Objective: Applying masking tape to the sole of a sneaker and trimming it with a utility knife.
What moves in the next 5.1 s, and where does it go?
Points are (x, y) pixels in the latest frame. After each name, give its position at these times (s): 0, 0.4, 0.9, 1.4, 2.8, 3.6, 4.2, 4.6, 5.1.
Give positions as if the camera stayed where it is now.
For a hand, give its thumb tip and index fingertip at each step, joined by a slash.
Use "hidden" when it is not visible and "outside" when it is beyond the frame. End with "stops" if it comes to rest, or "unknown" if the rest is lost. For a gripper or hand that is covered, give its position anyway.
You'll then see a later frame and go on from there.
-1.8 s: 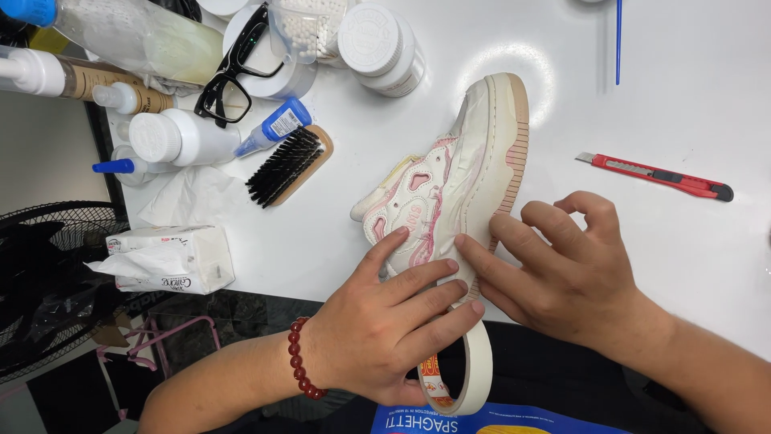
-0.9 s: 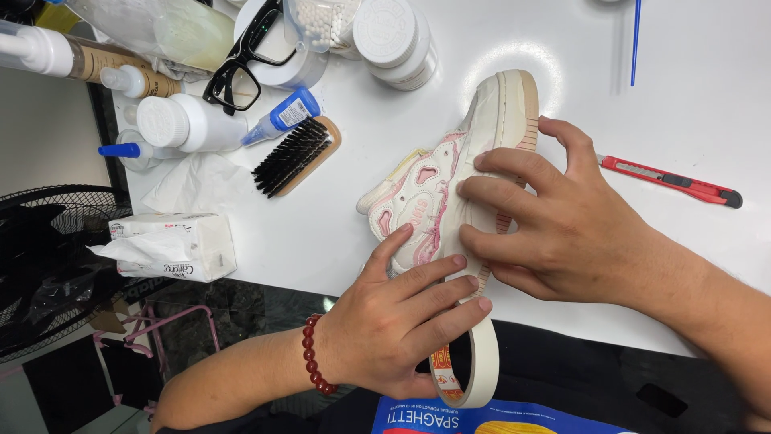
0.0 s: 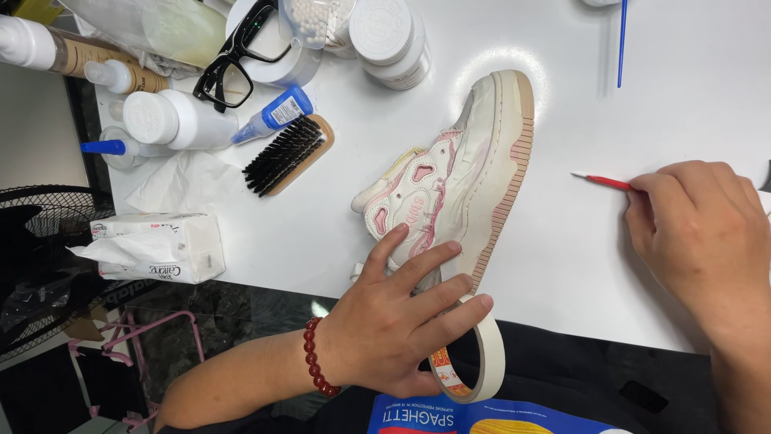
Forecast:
red utility knife: (632, 187) (552, 226) (532, 202) (529, 204) (509, 277) (524, 206) (522, 208) (526, 207) (540, 202)
left hand: (453, 381)/(486, 306) (456, 375)/(485, 308) (464, 369)/(490, 311) (464, 372)/(492, 312) (465, 364)/(478, 315) (461, 368)/(488, 315) (463, 369)/(487, 316) (469, 380)/(485, 319) (466, 388)/(480, 320)
right hand: (635, 195)/(645, 183) (578, 230)/(565, 207) (540, 216)/(502, 197) (530, 226)/(499, 203) (504, 281)/(463, 236) (522, 230)/(499, 201) (521, 237)/(500, 206) (526, 235)/(502, 205) (525, 232)/(510, 210)

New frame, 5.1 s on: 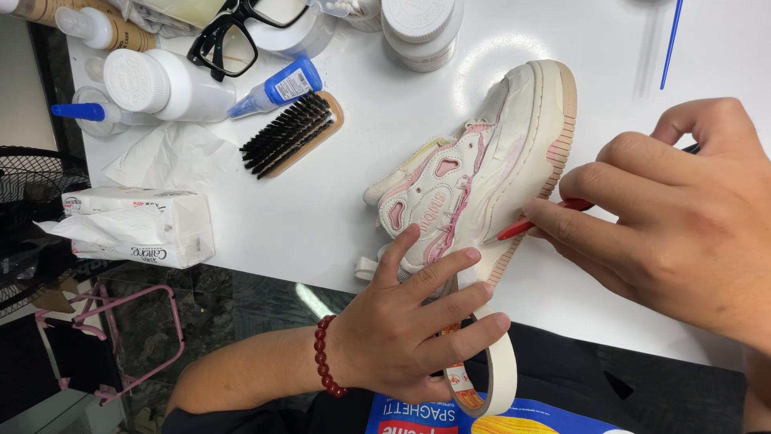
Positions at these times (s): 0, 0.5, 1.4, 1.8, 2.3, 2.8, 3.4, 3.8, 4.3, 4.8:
white and pink sneaker: (479, 182) (479, 184) (473, 182) (466, 180) (463, 180) (461, 181) (468, 180) (471, 182) (475, 183) (478, 186)
roll of white masking tape: (481, 364) (481, 364) (475, 364) (468, 361) (457, 360) (451, 362) (442, 374) (464, 353) (467, 337) (463, 349)
red utility knife: (573, 205) (553, 208) (557, 195) (488, 197) (483, 196) (482, 193) (558, 176) (546, 294) (542, 299) (545, 301)
left hand: (479, 391)/(498, 323) (480, 387)/(500, 326) (477, 391)/(494, 322) (475, 389)/(488, 319) (454, 384)/(477, 312) (457, 395)/(471, 318) (452, 414)/(456, 324) (458, 411)/(482, 287) (441, 373)/(486, 281) (443, 394)/(470, 283)
right hand: (552, 235)/(540, 211) (537, 233)/(525, 210) (528, 211)/(524, 183) (473, 227)/(514, 191) (474, 230)/(501, 184) (475, 230)/(500, 184) (528, 195)/(544, 178) (521, 264)/(514, 241) (503, 272)/(499, 248) (504, 273)/(501, 246)

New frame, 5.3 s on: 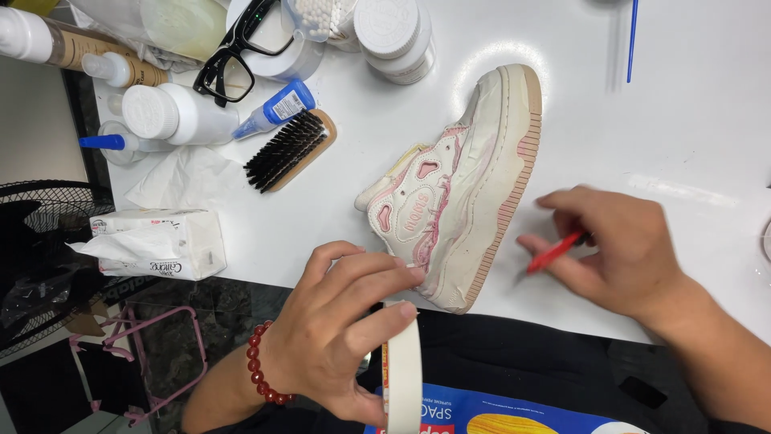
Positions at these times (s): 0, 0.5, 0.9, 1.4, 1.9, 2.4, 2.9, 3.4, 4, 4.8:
roll of white masking tape: (401, 371) (365, 357) (418, 388) (419, 392) (399, 368) (399, 349) (401, 356) (394, 344) (385, 330) hidden
red utility knife: (566, 244) (633, 190) (642, 222) stops
left hand: (412, 431)/(411, 306) (416, 401)/(349, 309) (444, 386)/(418, 397) (441, 396)/(430, 417) (408, 402)/(394, 371) (421, 372)/(426, 322) (438, 371)/(405, 365) (421, 286)/(413, 289) (417, 319)/(414, 289) (410, 271)/(428, 247)
right hand: (522, 254)/(530, 223) (630, 199)/(635, 186) (471, 352)/(458, 310) (475, 344)/(463, 342) (481, 337)/(477, 331) (467, 314)/(461, 305) (476, 330)/(470, 316) (466, 243)/(466, 231) (482, 287)/(476, 275) (456, 225)/(467, 218)

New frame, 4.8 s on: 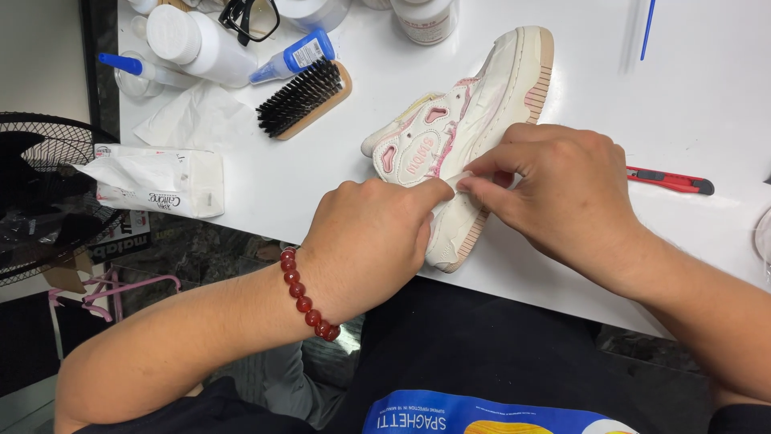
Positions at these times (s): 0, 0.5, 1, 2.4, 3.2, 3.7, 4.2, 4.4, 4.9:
white and pink sneaker: (466, 147) (466, 147) (466, 147) (482, 155) (508, 194) (560, 169) stops
roll of white masking tape: hidden hidden (418, 353) (401, 322) (400, 334) (453, 330) (456, 335) (433, 328) (465, 322)
red utility knife: (648, 176) (648, 176) (648, 176) (648, 176) (648, 176) (635, 187) (656, 188) stops
left hand: (424, 217)/(443, 198) (433, 248)/(436, 199) (460, 347)/(463, 280) (424, 262)/(417, 214) (424, 263)/(421, 220) (477, 277)/(471, 242) (485, 287)/(491, 232) (494, 270)/(508, 223) (538, 262)/(545, 207)
right hand: (470, 181)/(481, 177) (492, 195)/(491, 195) (493, 283)/(485, 272) (477, 245)/(551, 137) (571, 262)/(555, 165) (643, 216)/(658, 176) (665, 211)/(688, 179) (612, 274)/(633, 210) (592, 231)/(601, 189)

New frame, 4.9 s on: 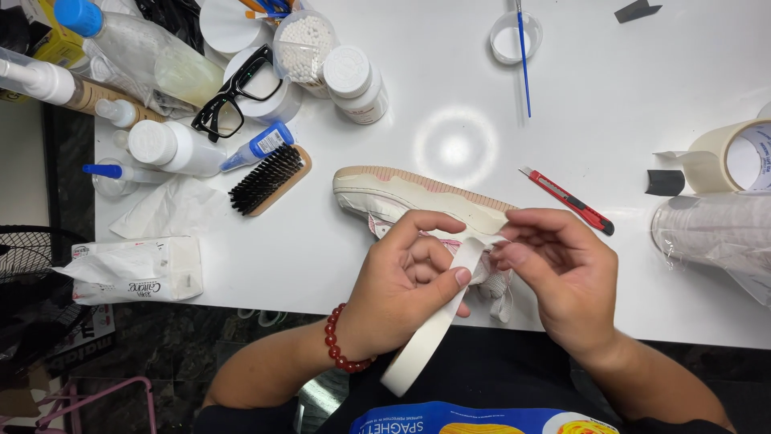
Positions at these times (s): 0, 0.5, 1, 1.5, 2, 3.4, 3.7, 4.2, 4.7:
white and pink sneaker: (428, 210) (428, 210) (428, 210) (428, 210) (428, 210) (462, 195) (457, 196) (458, 192) (469, 187)
roll of white masking tape: (419, 347) (559, 317) (520, 311) (537, 320) (556, 330) (556, 341) (558, 335) (567, 336) (565, 333)
left hand: (468, 285)/(468, 239) (471, 227)/(467, 157) (457, 241)/(463, 209) (493, 292)/(495, 265) (481, 283)/(476, 262) (448, 248)/(439, 227) (445, 244)/(434, 226) (442, 236)/(427, 227) (452, 230)/(434, 214)
right hand: (511, 251)/(513, 216) (535, 297)/(508, 261) (529, 299)/(504, 236) (503, 316)/(489, 212) (536, 307)/(530, 305) (487, 284)/(485, 281) (486, 275)/(488, 280) (483, 263)/(488, 274) (489, 257)/(488, 264)

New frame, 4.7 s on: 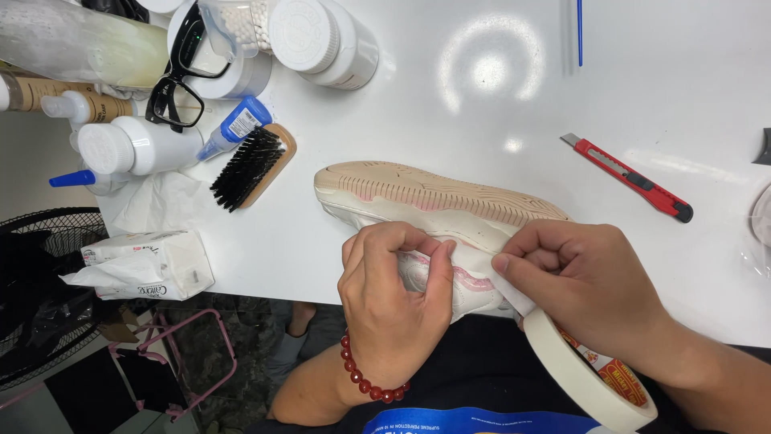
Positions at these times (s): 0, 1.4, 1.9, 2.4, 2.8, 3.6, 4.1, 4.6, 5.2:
roll of white masking tape: (590, 370) (596, 382) (607, 377) (608, 375) (614, 372) (603, 380) (601, 381) (598, 383) (594, 386)
left hand: (447, 245)/(418, 236) (443, 255)/(429, 244) (444, 270)/(453, 250) (455, 271)/(456, 246) stops
right hand: (503, 263)/(502, 269) (504, 290)/(513, 294) (503, 286)/(512, 294) (504, 286)/(511, 292) (510, 285)/(514, 292) (508, 288)/(519, 299) stops

